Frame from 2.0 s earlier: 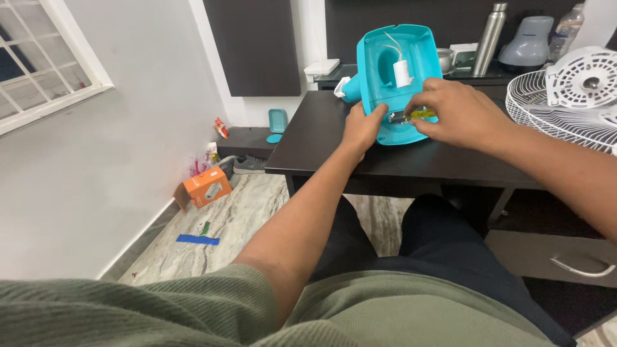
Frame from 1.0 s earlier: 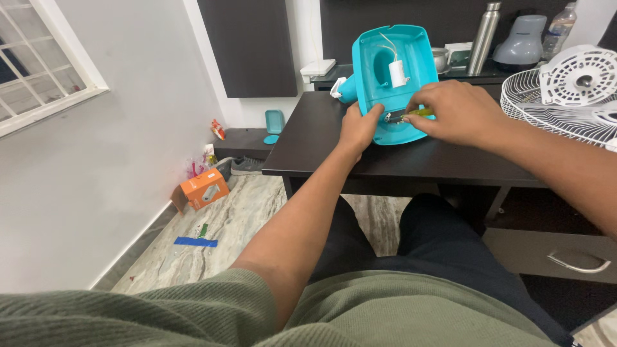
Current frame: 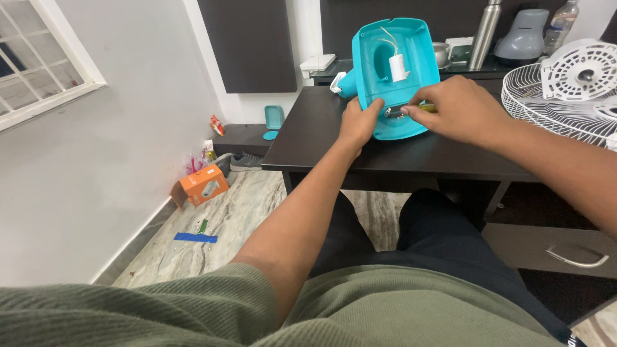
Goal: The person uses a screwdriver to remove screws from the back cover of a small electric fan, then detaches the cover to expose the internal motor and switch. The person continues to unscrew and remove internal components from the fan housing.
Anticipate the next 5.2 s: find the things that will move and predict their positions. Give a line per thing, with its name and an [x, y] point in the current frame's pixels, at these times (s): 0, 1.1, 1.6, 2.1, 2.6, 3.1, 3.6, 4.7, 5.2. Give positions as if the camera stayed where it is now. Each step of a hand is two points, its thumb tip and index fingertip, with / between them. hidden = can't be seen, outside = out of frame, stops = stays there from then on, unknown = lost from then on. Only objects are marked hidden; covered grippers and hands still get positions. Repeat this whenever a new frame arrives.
yellow-handled screwdriver: [418, 109] [422, 114] [406, 101] [401, 109] [434, 96] [503, 110] [497, 115] [486, 120] [488, 118]
left hand: [381, 101]/[379, 103] [381, 100]/[379, 101] [381, 100]/[379, 101] [382, 99]/[379, 102] [379, 99]/[378, 102] [370, 93]/[363, 93] [365, 89]/[356, 91] [365, 88]/[340, 77] [390, 94]/[378, 74]
right hand: [408, 117]/[417, 111] [421, 125]/[418, 110] [389, 115]/[395, 105] [394, 118]/[392, 110] [418, 107]/[422, 100] [481, 118]/[481, 112] [478, 130]/[477, 123] [482, 128]/[475, 125] [484, 125]/[477, 124]

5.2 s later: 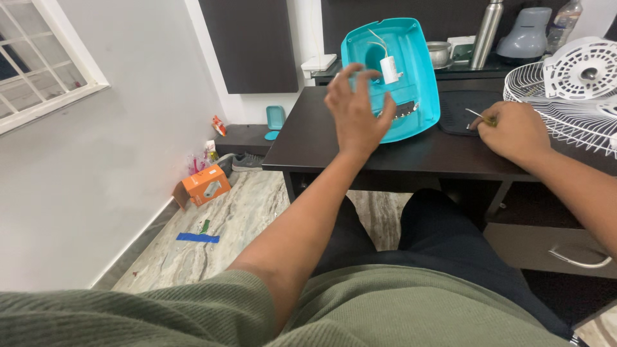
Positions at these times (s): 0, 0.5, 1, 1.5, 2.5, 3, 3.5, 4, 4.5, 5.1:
yellow-handled screwdriver: [486, 120] [468, 98] [453, 106] [449, 108] [426, 114] [432, 109] stops
left hand: [388, 97]/[375, 77] [402, 115]/[408, 106] [399, 117]/[403, 107] [401, 126]/[402, 107] [397, 134]/[404, 111] stops
right hand: [482, 127]/[475, 126] [472, 102]/[472, 93] [450, 113]/[446, 105] [441, 113]/[438, 106] [425, 125]/[431, 113] [426, 115]/[437, 107] [430, 116]/[428, 103] stops

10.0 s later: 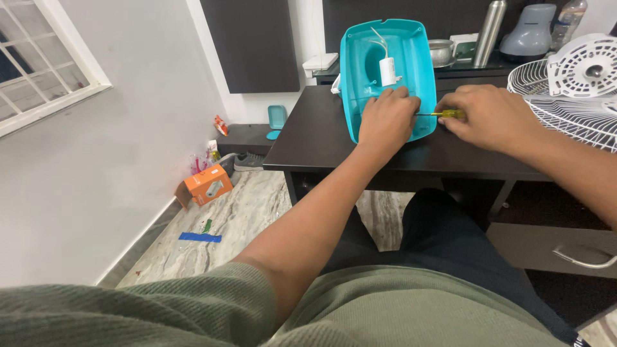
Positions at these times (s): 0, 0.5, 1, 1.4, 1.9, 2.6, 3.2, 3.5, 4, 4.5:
teal plastic fan base: [389, 81] [383, 83] [383, 84] [383, 84] [383, 84] [386, 87] [385, 81] [391, 81] [392, 95] [391, 95]
yellow-handled screwdriver: [443, 114] [477, 95] [495, 94] [500, 78] [493, 84] [479, 112] [435, 81] stops
small silver screw: hidden hidden hidden [463, 96] [467, 95] [477, 131] [483, 127] stops
left hand: [413, 118]/[415, 112] [411, 116]/[412, 114] [438, 101]/[435, 95] [458, 96]/[461, 98] [463, 97]/[466, 100] [383, 91]/[387, 76] [391, 73]/[331, 33] [393, 74]/[342, 29] [391, 88]/[339, 50] [390, 87]/[337, 52]
right hand: [443, 124]/[443, 113] [470, 104]/[477, 94] [473, 106]/[472, 103] [467, 98]/[465, 92] [473, 97]/[474, 90] [482, 131]/[481, 126] [446, 86]/[437, 74] [430, 88]/[423, 80] stops

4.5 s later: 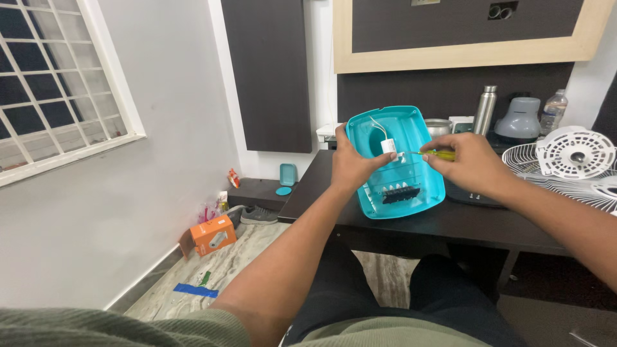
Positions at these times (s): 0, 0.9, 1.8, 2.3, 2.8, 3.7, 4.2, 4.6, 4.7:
yellow-handled screwdriver: [433, 153] [429, 156] [411, 154] [411, 154] [413, 153] [422, 152] stops
right hand: [428, 160]/[426, 152] [420, 159]/[431, 161] [431, 160]/[417, 153] [415, 157]/[428, 156] [418, 160]/[418, 152] [423, 163]/[424, 149] [416, 159]/[434, 152] [422, 161]/[422, 152] [424, 160]/[421, 150]

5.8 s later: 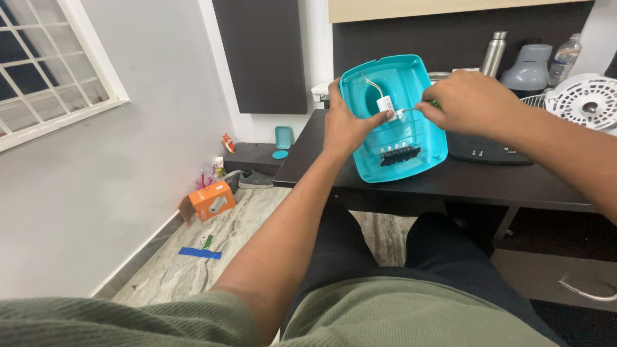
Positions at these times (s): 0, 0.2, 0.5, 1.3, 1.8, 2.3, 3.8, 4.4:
white capacitor with wires: [386, 106] [386, 106] [386, 107] [391, 117] stops
left hand: [392, 117]/[344, 79] [392, 117]/[345, 78] [392, 117]/[343, 79] [397, 131]/[377, 111] [389, 127]/[377, 112] [386, 123]/[376, 110] [384, 125]/[375, 114] [386, 127]/[375, 116]
right hand: [419, 110]/[429, 105] [420, 117]/[426, 107] [425, 121]/[418, 116] [421, 109]/[435, 109] [425, 114]/[428, 99] [419, 116]/[430, 102] [419, 112]/[437, 104] [420, 116]/[434, 104]

